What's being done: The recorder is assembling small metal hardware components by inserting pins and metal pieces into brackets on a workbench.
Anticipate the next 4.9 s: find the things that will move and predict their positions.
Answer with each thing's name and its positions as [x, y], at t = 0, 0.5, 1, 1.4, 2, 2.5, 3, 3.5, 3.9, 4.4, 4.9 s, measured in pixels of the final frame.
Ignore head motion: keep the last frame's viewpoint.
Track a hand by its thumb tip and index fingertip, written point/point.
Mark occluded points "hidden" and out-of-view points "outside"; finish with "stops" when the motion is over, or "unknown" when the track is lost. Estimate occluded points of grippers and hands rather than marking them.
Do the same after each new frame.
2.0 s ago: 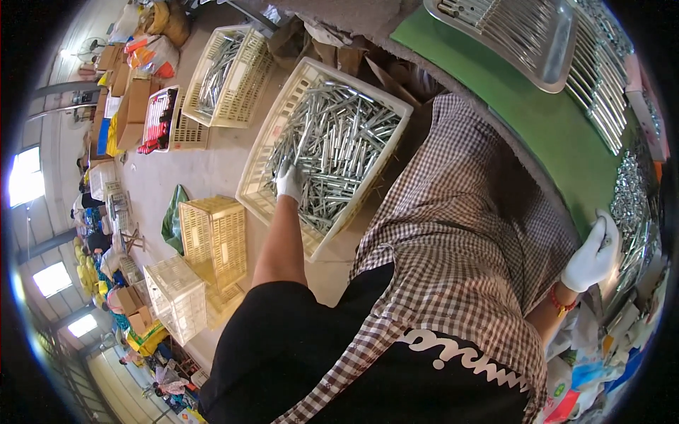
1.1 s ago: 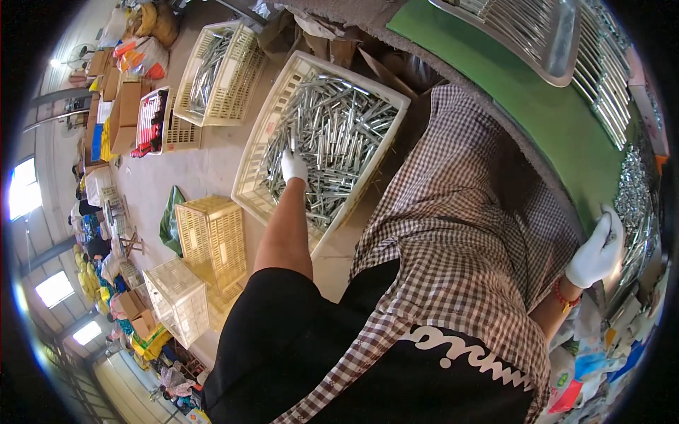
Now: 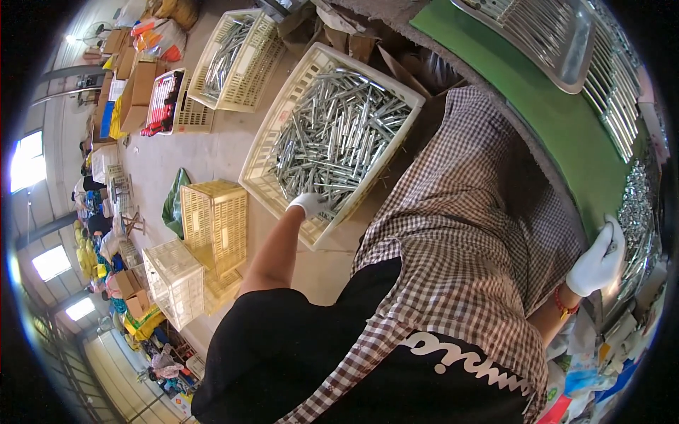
short dark metal tool: [611, 248] [608, 249] [589, 238] [583, 231] [575, 220] [574, 220] [576, 229] [574, 232] [573, 233] [611, 252] [607, 256]
silver metal handle with rod: hidden hidden hidden [595, 121] [595, 121] [595, 121] [595, 121] [595, 121] [603, 139] [607, 214] [598, 219]
left hand: [327, 205]/[318, 204] [339, 192]/[337, 187] [317, 205]/[312, 197] [330, 173]/[328, 168] [356, 93]/[347, 82] [352, 99]/[341, 83] [363, 99]/[354, 91] [403, 40]/[397, 15] [594, 134]/[600, 125] [594, 206]/[606, 198] [593, 228]/[609, 218]
right hand: [609, 226]/[610, 217] [606, 224]/[607, 214] [590, 220]/[595, 214] [580, 214]/[585, 211] [576, 210]/[579, 213] [578, 205]/[581, 212] [580, 210]/[582, 217] [580, 212]/[582, 219] [575, 217]/[582, 220] [613, 244]/[612, 223] [606, 245]/[597, 235]

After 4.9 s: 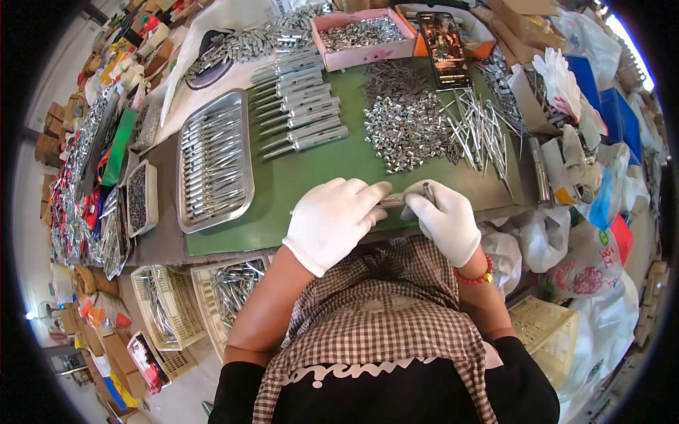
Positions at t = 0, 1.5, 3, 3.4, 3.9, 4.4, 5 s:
short dark metal tool: [429, 194] [408, 204] [413, 201] [410, 200] [418, 194] [436, 168] [459, 176]
silver metal handle with rod: [373, 205] [361, 213] [360, 213] [360, 212] [361, 211] [362, 211] [321, 244]
left hand: [377, 215]/[381, 188] [374, 211]/[381, 199] [375, 211]/[384, 195] [376, 212]/[385, 194] [377, 211]/[388, 190] [381, 212]/[388, 198] [339, 238]/[333, 230]
right hand: [410, 197]/[403, 198] [401, 202]/[406, 198] [405, 201]/[407, 195] [402, 201]/[407, 198] [409, 193]/[418, 190] [449, 145]/[423, 175] [474, 156]/[452, 179]

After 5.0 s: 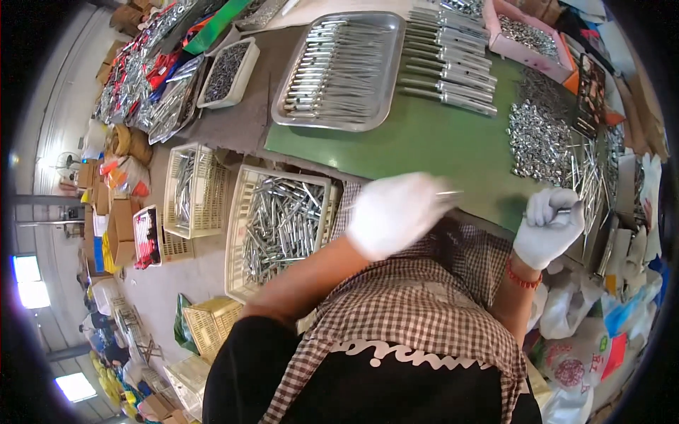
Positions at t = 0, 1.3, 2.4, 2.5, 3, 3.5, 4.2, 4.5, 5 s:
short dark metal tool: [563, 210] [525, 202] [533, 188] [537, 190] [532, 193] [531, 210] [540, 193] [543, 206] [537, 205]
silver metal handle with rod: [454, 100] [485, 194] [477, 198] stops
left hand: [433, 204]/[431, 194] [477, 204]/[490, 187] [482, 206]/[492, 199] stops
right hand: [582, 201]/[557, 209] [521, 200]/[507, 199] [531, 185]/[535, 182] [533, 191]/[537, 186] [529, 197]/[533, 186] [528, 203]/[530, 196] [542, 199]/[545, 194] [540, 210]/[544, 207] [531, 206]/[536, 202]

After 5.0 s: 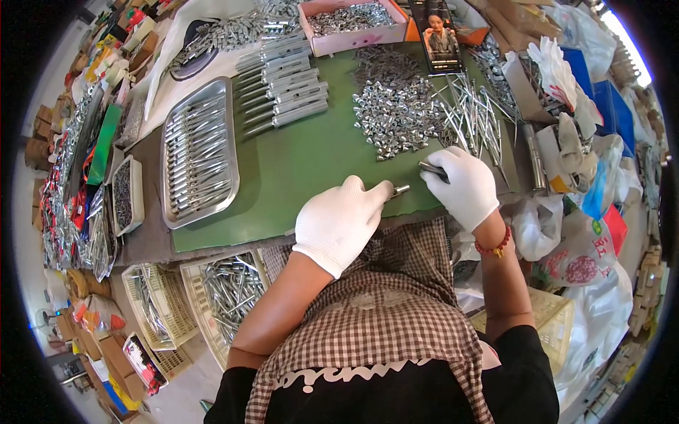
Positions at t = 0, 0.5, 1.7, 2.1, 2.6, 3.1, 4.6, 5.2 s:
short dark metal tool: [433, 170] [411, 193] [436, 155] [439, 174] [439, 169] [397, 181] [388, 187] [386, 185]
bunch of silver metal handles with rods: [276, 52] [276, 52] [276, 52] [276, 52] [276, 52] [275, 42] [281, 69] [283, 77]
left hand: [373, 203]/[381, 191] [374, 205]/[381, 188] [377, 207]/[382, 191] [385, 204]/[381, 199] [240, 295]/[230, 288] [278, 41]/[272, 36] [293, 59]/[283, 66] [300, 62]/[288, 71]
right hand: [427, 174]/[431, 167] [405, 195]/[406, 187] [454, 134]/[425, 160] [453, 150]/[425, 181] [448, 146]/[426, 167] [388, 185]/[382, 177] [383, 187]/[376, 181] [381, 186]/[376, 179]

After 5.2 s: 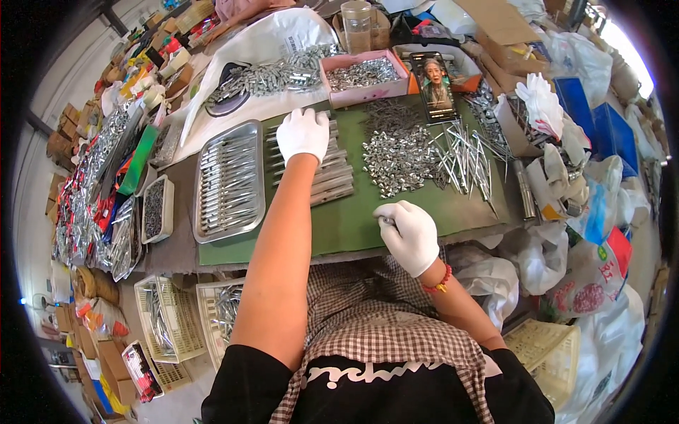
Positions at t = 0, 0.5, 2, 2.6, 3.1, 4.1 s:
short dark metal tool: [388, 220] [388, 225] [416, 216] [425, 186] [395, 166] [404, 226]
silver metal handle with rod: [320, 198] [323, 201] [367, 231] [361, 235] stops
left hand: [321, 112]/[311, 119] [334, 200]/[328, 193] [367, 239]/[375, 219] [370, 237]/[378, 225] stops
right hand: [384, 221]/[380, 215] [386, 225]/[380, 220] [402, 221]/[404, 222] [420, 186]/[421, 179] [390, 175]/[400, 165] [393, 228]/[399, 221]

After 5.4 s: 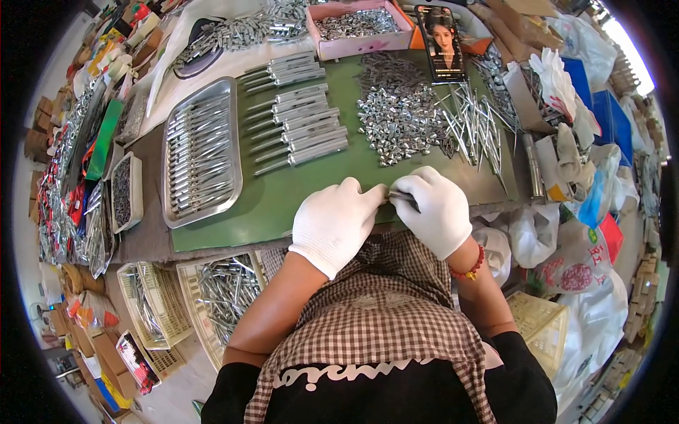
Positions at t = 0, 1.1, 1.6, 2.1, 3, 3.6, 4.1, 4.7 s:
short dark metal tool: [404, 198] [420, 176] [416, 177] [431, 173] [420, 176] [419, 185] [427, 191] [440, 161]
silver metal handle with rod: [353, 209] [350, 207] [351, 208] [273, 257] hidden hidden hidden hidden
silver metal handle with rod: [306, 156] [306, 156] [306, 156] [306, 156] [319, 173] [366, 202] [372, 205] [359, 207]
left hand: [370, 207]/[377, 191] [368, 208]/[378, 192] [372, 209]/[372, 201] [288, 254]/[282, 245] [328, 175]/[325, 160] [366, 215]/[371, 186] [361, 211]/[384, 191] [369, 207]/[378, 195]
right hand: [397, 197]/[397, 189] [401, 187]/[406, 175] [425, 153]/[395, 182] [436, 148]/[416, 166] [408, 179]/[391, 170] [410, 188]/[394, 190] [406, 198]/[406, 186] [429, 161]/[430, 154]

